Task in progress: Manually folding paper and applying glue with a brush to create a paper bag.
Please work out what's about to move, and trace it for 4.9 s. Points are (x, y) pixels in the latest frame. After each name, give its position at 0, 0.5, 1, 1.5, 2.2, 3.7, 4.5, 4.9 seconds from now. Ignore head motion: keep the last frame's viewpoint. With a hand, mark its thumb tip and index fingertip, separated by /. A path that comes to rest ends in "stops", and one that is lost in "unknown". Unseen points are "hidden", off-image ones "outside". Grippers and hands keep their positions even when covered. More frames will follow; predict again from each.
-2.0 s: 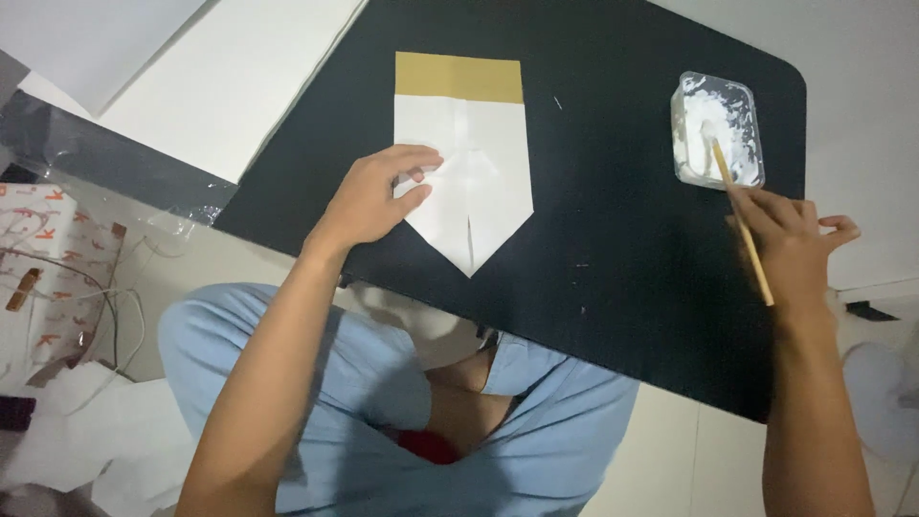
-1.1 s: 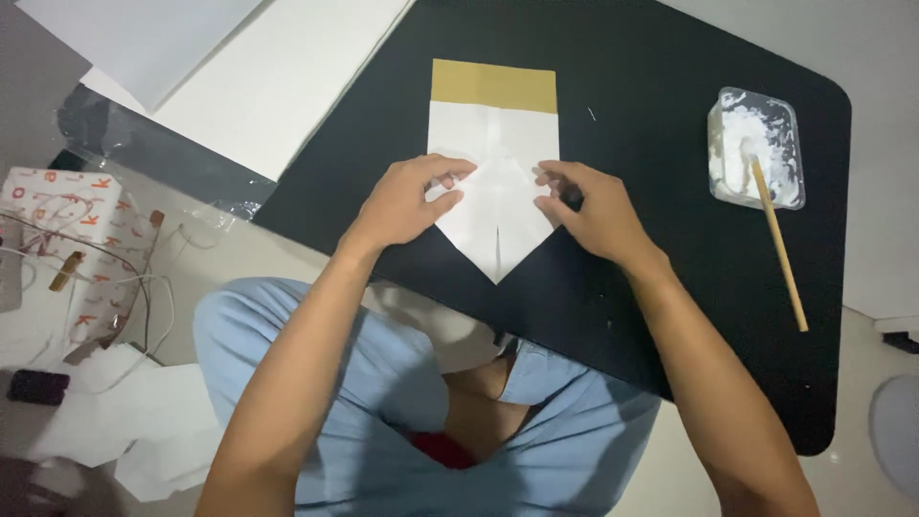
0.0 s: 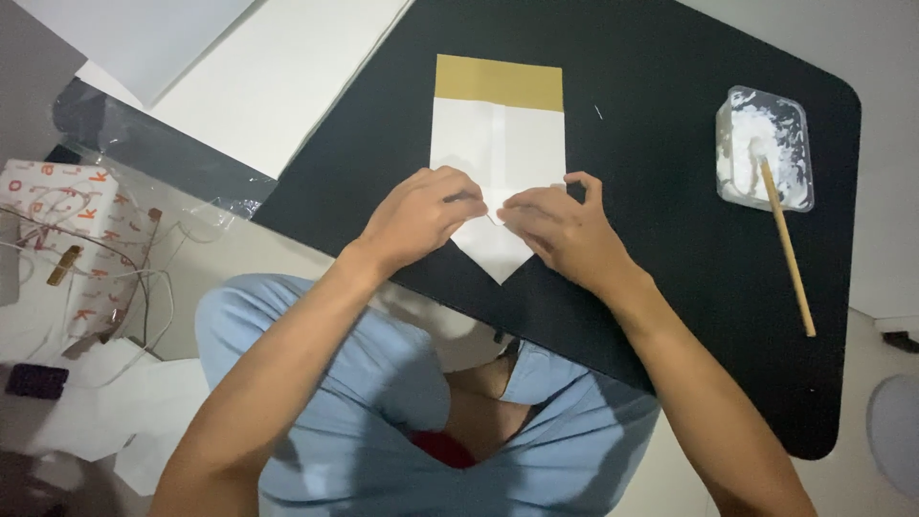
white paper bag with gold band: (498, 158) (498, 153) (500, 155) (500, 154) (498, 150) (495, 143) stops
left hand: (476, 208)/(481, 213) (462, 215)/(484, 214) (459, 216)/(485, 219) (460, 216)/(482, 220) (445, 209)/(478, 206) (429, 239)/(455, 213) (464, 258)/(487, 248) (502, 208)/(524, 205)
right hand: (522, 231)/(511, 225) (536, 234)/(506, 229) (543, 234)/(507, 230) (549, 228)/(511, 226) (552, 222)/(510, 215) (470, 276)/(465, 240) (540, 261)/(526, 229) (548, 248)/(541, 213)

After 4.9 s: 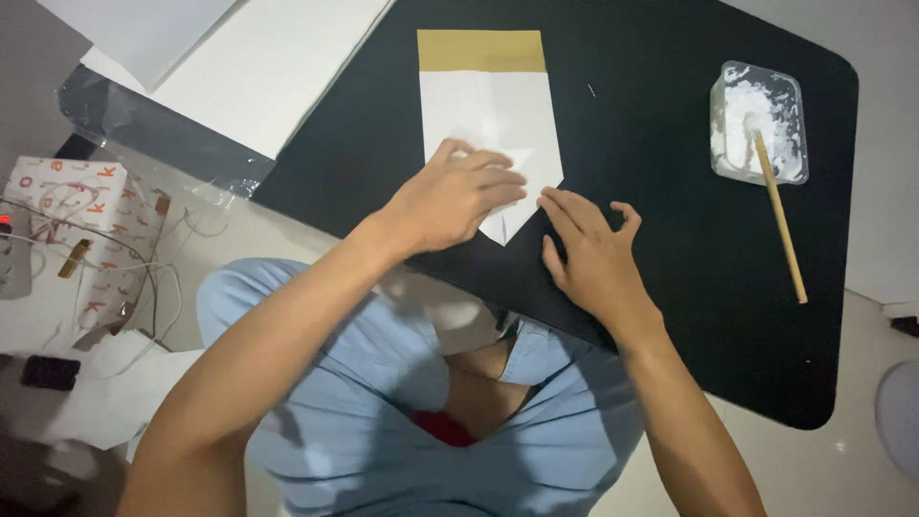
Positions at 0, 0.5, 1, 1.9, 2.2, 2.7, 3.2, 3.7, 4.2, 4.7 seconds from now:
left hand: (499, 195)/(522, 193) (490, 181)/(504, 196) (485, 196)/(507, 204) (482, 200)/(499, 204) (492, 198)/(499, 203) (517, 189)/(525, 197) (526, 190)/(528, 191) (525, 189)/(532, 192) (443, 214)/(448, 206) (467, 262)/(474, 244)
right hand: (547, 236)/(540, 201) (550, 234)/(537, 209) (543, 247)/(516, 222) (536, 256)/(501, 241) (539, 255)/(499, 239) (566, 236)/(533, 211) (547, 235)/(512, 225) (518, 256)/(493, 256) (532, 253)/(500, 249) (538, 252)/(505, 243)

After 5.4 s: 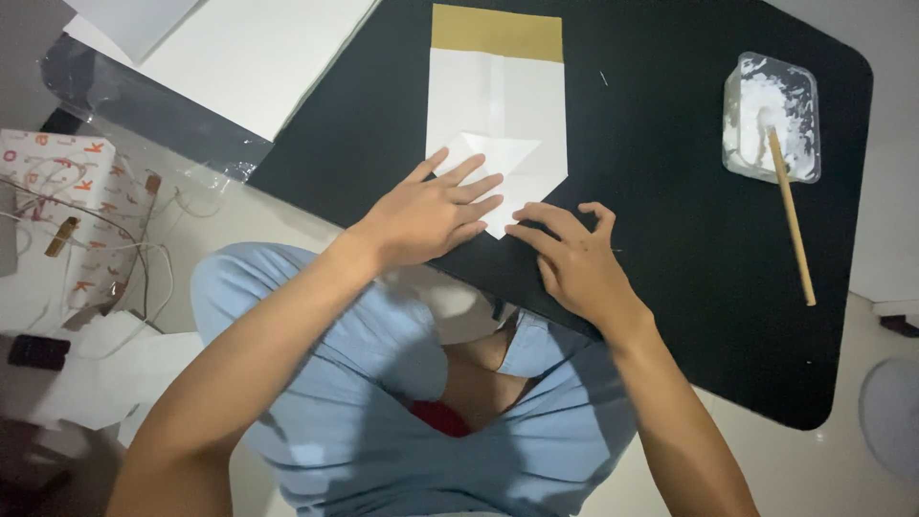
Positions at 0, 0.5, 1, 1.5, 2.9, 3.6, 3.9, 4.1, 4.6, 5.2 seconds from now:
white paper bag with gold band: (497, 112) (497, 112) (500, 113) (509, 144) (526, 186) (500, 146) (484, 130) (481, 125) (479, 123) (501, 118)
left hand: (488, 225)/(499, 201) (484, 236)/(502, 216) (486, 238)/(504, 220) (490, 286)/(509, 254) (493, 293)/(483, 283) (479, 222)/(503, 211) (475, 203)/(497, 191) (479, 202)/(493, 190) (481, 199)/(492, 186) (467, 204)/(508, 177)
right hand: (547, 250)/(510, 235) (547, 247)/(508, 239) (545, 250)/(505, 252) (540, 270)/(520, 255) (540, 290)/(544, 288) (528, 243)/(528, 237) (519, 241)/(523, 207) (470, 271)/(490, 219) (496, 262)/(524, 216) outside

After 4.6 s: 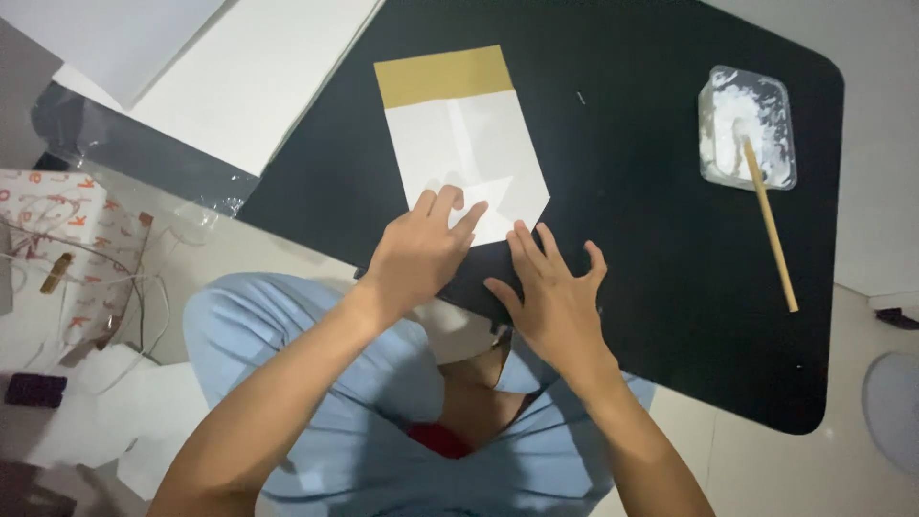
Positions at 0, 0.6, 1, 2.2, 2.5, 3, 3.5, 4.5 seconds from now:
white paper bag with gold band: (461, 148) (482, 142) (482, 143) (494, 128) (497, 130) (491, 131) stops
wooden glue brush: (770, 220) (770, 220) (770, 220) outside outside outside (910, 156) (756, 210)
left hand: (467, 221)/(477, 208) (454, 227)/(492, 198) (463, 226)/(490, 197) (531, 242)/(540, 223) (531, 244)/(545, 225) (534, 246)/(540, 223) (532, 244)/(535, 220) (517, 243)/(525, 224)
right hand: (485, 282)/(510, 235) outside (740, 248)/(793, 197) (913, 145)/(916, 145) (910, 148)/(912, 143) outside outside (707, 204)/(704, 198)

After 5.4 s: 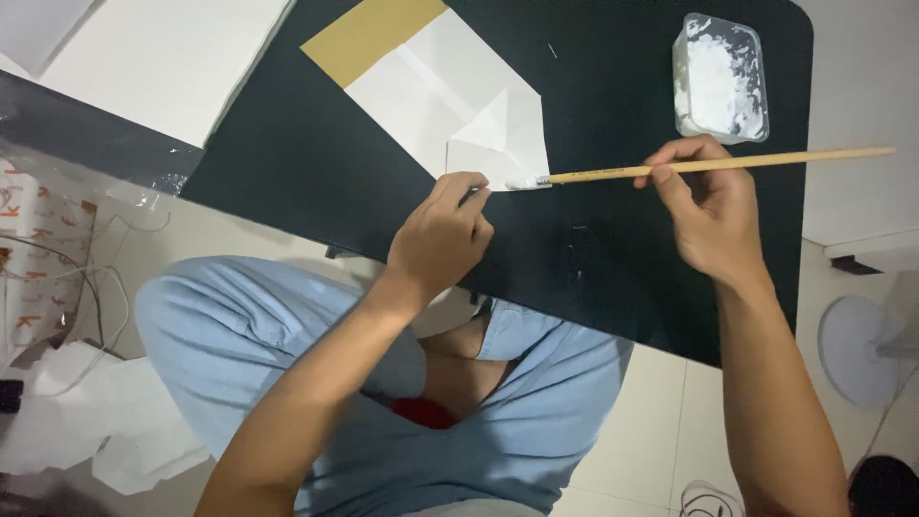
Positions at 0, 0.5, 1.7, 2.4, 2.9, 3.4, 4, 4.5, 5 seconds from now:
wooden glue brush: (707, 165) (731, 169) (694, 160) (725, 163) (704, 162) (747, 140) (716, 166) (697, 184) (707, 205)
right hand: (656, 167)/(653, 161) (681, 169)/(678, 162) (658, 154)/(652, 158) (683, 156)/(680, 163) (663, 157)/(660, 162) (727, 128)/(725, 132) (660, 154)/(663, 148) (639, 176)/(642, 164) (644, 199)/(644, 193)

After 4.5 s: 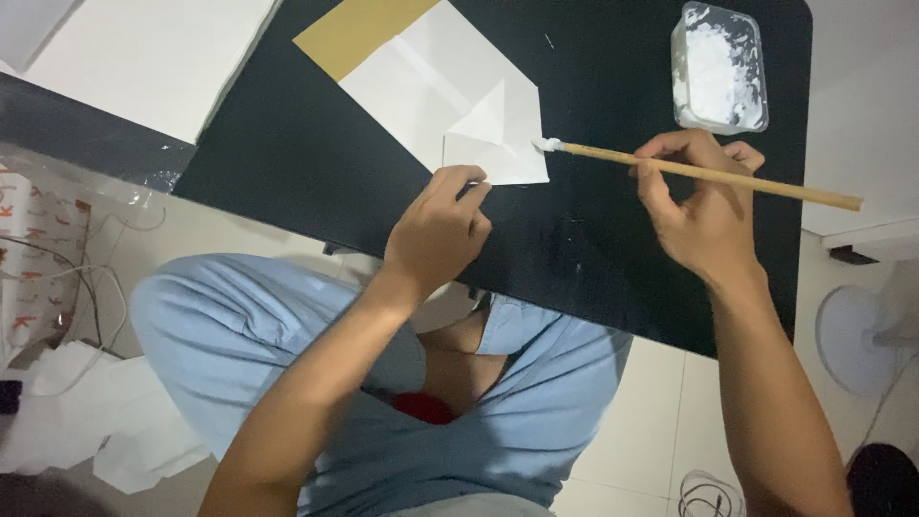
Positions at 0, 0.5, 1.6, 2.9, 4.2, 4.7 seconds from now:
wooden glue brush: (698, 172) (708, 194) (681, 185) (723, 188) (737, 175) (691, 193)
right hand: (638, 164)/(642, 152) (643, 188)/(643, 183) (621, 173)/(620, 183) (641, 175)/(642, 176) (669, 170)/(664, 167) (624, 182)/(626, 182)

